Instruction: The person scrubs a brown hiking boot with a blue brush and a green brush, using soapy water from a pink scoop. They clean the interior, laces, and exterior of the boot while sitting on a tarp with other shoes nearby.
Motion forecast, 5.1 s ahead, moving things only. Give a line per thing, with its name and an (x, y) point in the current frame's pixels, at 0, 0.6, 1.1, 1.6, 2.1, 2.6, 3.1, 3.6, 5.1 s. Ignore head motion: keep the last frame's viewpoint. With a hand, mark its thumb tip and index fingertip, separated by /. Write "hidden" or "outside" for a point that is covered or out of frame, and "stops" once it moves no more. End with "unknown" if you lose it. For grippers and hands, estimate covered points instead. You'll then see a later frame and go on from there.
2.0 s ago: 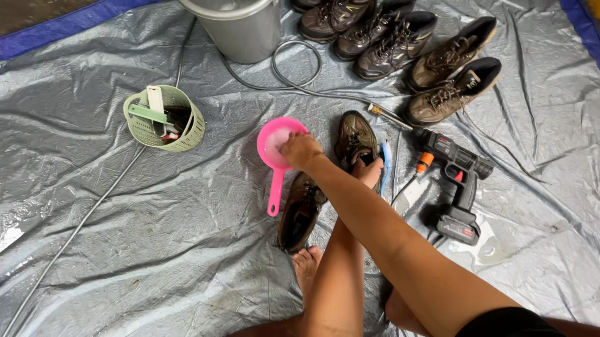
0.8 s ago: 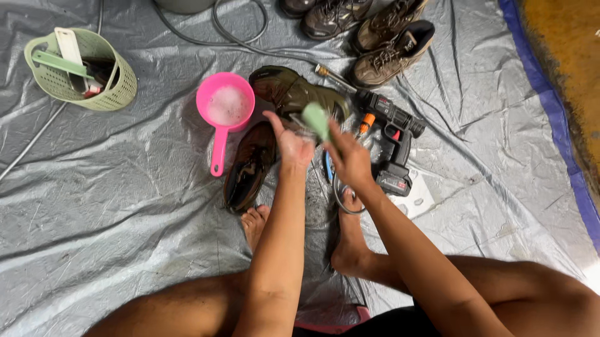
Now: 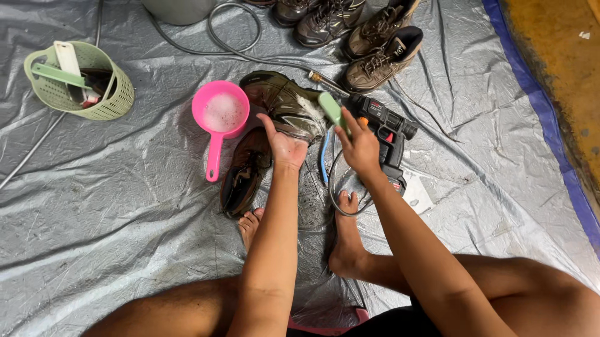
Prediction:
green scrub brush: (332, 110) (319, 133) (315, 148) (305, 133) (292, 121) (289, 134) (290, 148) (298, 120) (287, 119)
left hand: (254, 109)/(286, 100) (298, 110)/(294, 110) (303, 144)/(281, 111) (302, 148)/(279, 113) (297, 155)/(272, 117) (291, 155)/(274, 122) (287, 154)/(275, 120) (294, 152)/(276, 114) (281, 134)/(275, 120)
right hand: (330, 132)/(333, 112) (329, 151)/(331, 127) (323, 162)/(329, 144) (311, 149)/(318, 130) (299, 141)/(300, 121) (294, 150)/(297, 131) (296, 162)/(298, 140) (300, 137)/(310, 117) (294, 142)/(292, 117)

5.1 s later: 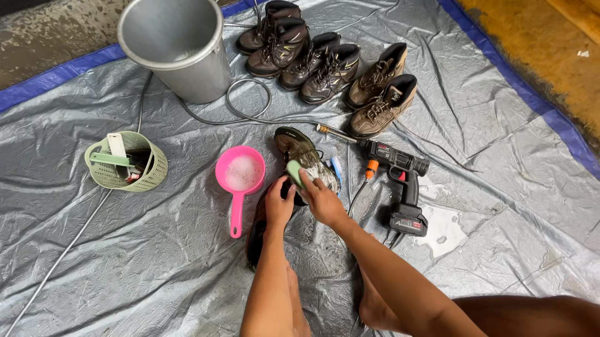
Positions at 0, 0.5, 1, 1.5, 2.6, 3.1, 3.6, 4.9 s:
olive-brown hiking boot: (304, 159) (303, 162) (299, 160) (297, 163) (299, 152) (308, 185) (310, 194) (312, 190)
green scrub brush: (296, 173) (308, 184) (302, 180) (303, 179) (296, 165) (315, 189) (302, 172) (315, 177)
left hand: (293, 186)/(287, 175) (294, 187)/(286, 178) (298, 190)/(288, 187) (297, 188)/(285, 184) (302, 172)/(294, 163) (304, 202)/(285, 191) (314, 228)/(289, 190) (310, 223)/(287, 190)
right hand: (305, 194)/(301, 171) (314, 201)/(312, 180) (308, 201)/(307, 180) (311, 195)/(307, 181) (311, 176)/(301, 163) (323, 207)/(316, 193) (311, 180)/(302, 171) (331, 188)/(315, 175)

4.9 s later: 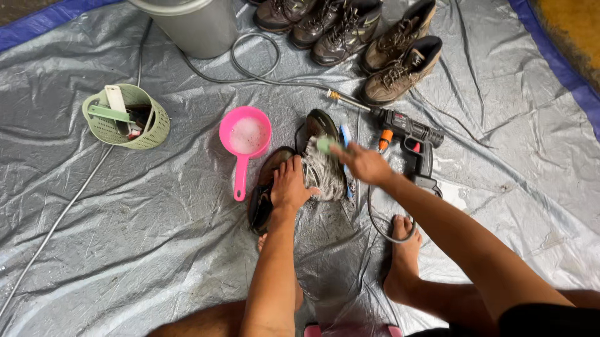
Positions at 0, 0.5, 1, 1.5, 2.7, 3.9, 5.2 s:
olive-brown hiking boot: (322, 159) (323, 157) (323, 159) (324, 158) (324, 160) (325, 149) (325, 115)
green scrub brush: (327, 146) (329, 123) (312, 116) (315, 106) (310, 123) (336, 142) (351, 97)
left hand: (319, 193)/(297, 158) (320, 192)/(298, 156) (321, 192)/(298, 156) (321, 190)/(298, 155) (320, 190)/(299, 156) (310, 165)/(298, 148) (311, 121)/(305, 125)
right hand: (344, 158)/(328, 144) (341, 142)/(332, 124) (328, 135)/(315, 119) (324, 121)/(318, 110) (318, 135)/(322, 137) (340, 168)/(338, 148) (349, 131)/(337, 110)

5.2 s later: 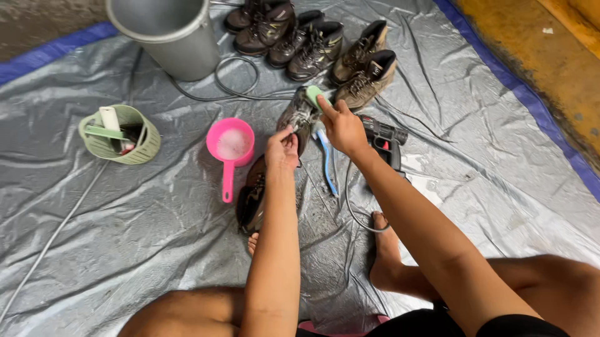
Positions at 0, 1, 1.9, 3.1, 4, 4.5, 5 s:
olive-brown hiking boot: (300, 119) (277, 116) (298, 140) (286, 169) (292, 113) stops
green scrub brush: (316, 96) (290, 121) (307, 143) (303, 167) (309, 130) (302, 145) (303, 148)
left hand: (288, 124)/(283, 130) (263, 118)/(275, 117) (283, 145)/(283, 158) (283, 139)/(269, 140) (276, 114)/(258, 122) (271, 116)/(258, 121) (266, 108)/(248, 108)
right hand: (318, 125)/(306, 108) (290, 140)/(290, 114) (308, 152)/(309, 139) (303, 178)/(304, 162) (314, 146)/(316, 127) (315, 148)/(315, 130) (320, 145)/(315, 128)

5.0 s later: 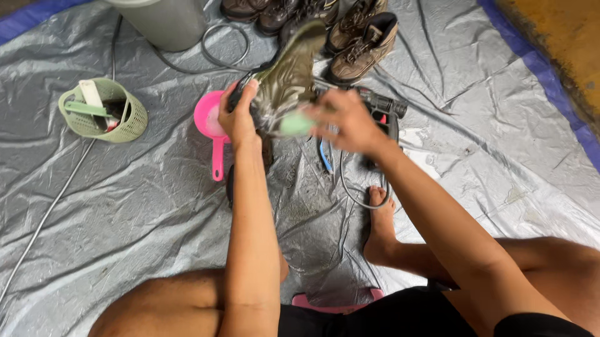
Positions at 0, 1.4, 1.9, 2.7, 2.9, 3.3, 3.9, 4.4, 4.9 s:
olive-brown hiking boot: (286, 82) (285, 79) (285, 88) (288, 81) (290, 84) (299, 84) (307, 90) (311, 96) (313, 96)
green scrub brush: (297, 124) (294, 127) (315, 102) (293, 134) (326, 96) (293, 114) (298, 108) (320, 67) (309, 68)
left hand: (258, 79)/(239, 80) (245, 67)/(225, 86) (246, 63)/(241, 80) (245, 57)/(246, 79) (248, 61)/(243, 83) (263, 55)/(250, 76) (270, 67)/(250, 80) (260, 67)/(259, 76) (260, 62)/(262, 71)
right hand: (315, 120)/(310, 102) (312, 124)/(299, 109) (320, 116)/(311, 101) (315, 127)/(301, 117) (333, 111)/(323, 95) (317, 112)/(304, 98) (316, 113)/(306, 95) (322, 88)/(314, 77) (329, 84)/(323, 89)

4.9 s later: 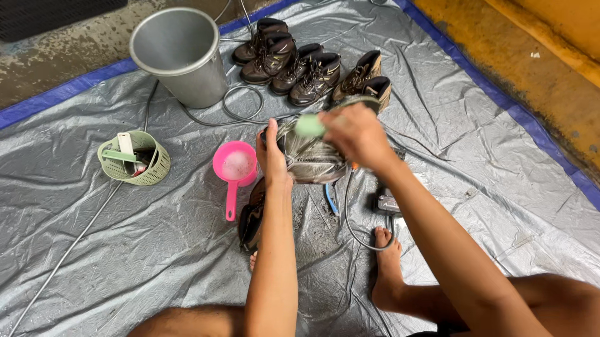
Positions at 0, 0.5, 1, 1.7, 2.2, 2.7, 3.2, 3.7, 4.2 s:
olive-brown hiking boot: (316, 147) (320, 135) (322, 121) (315, 124) (319, 128) (328, 121) (337, 120) (328, 135) (324, 148)
green scrub brush: (312, 125) (302, 132) (295, 154) (303, 173) (306, 183) (303, 178) (319, 141) (309, 137) (326, 114)
left hand: (273, 121)/(274, 127) (277, 132)/(280, 132) (283, 131)/(293, 130) (282, 130)/(290, 132) (287, 129)/(292, 134) (292, 133)/(299, 129) (299, 140)/(301, 136) (294, 147)/(292, 133) (290, 149)/(290, 135)
right hand: (330, 138)/(324, 141) (311, 146)/(306, 133) (309, 158)/(303, 148) (318, 155)/(317, 156) (316, 167)/(310, 160) (314, 162)/(306, 160) (331, 142)/(322, 123) (326, 132)/(320, 122) (333, 125)/(330, 110)

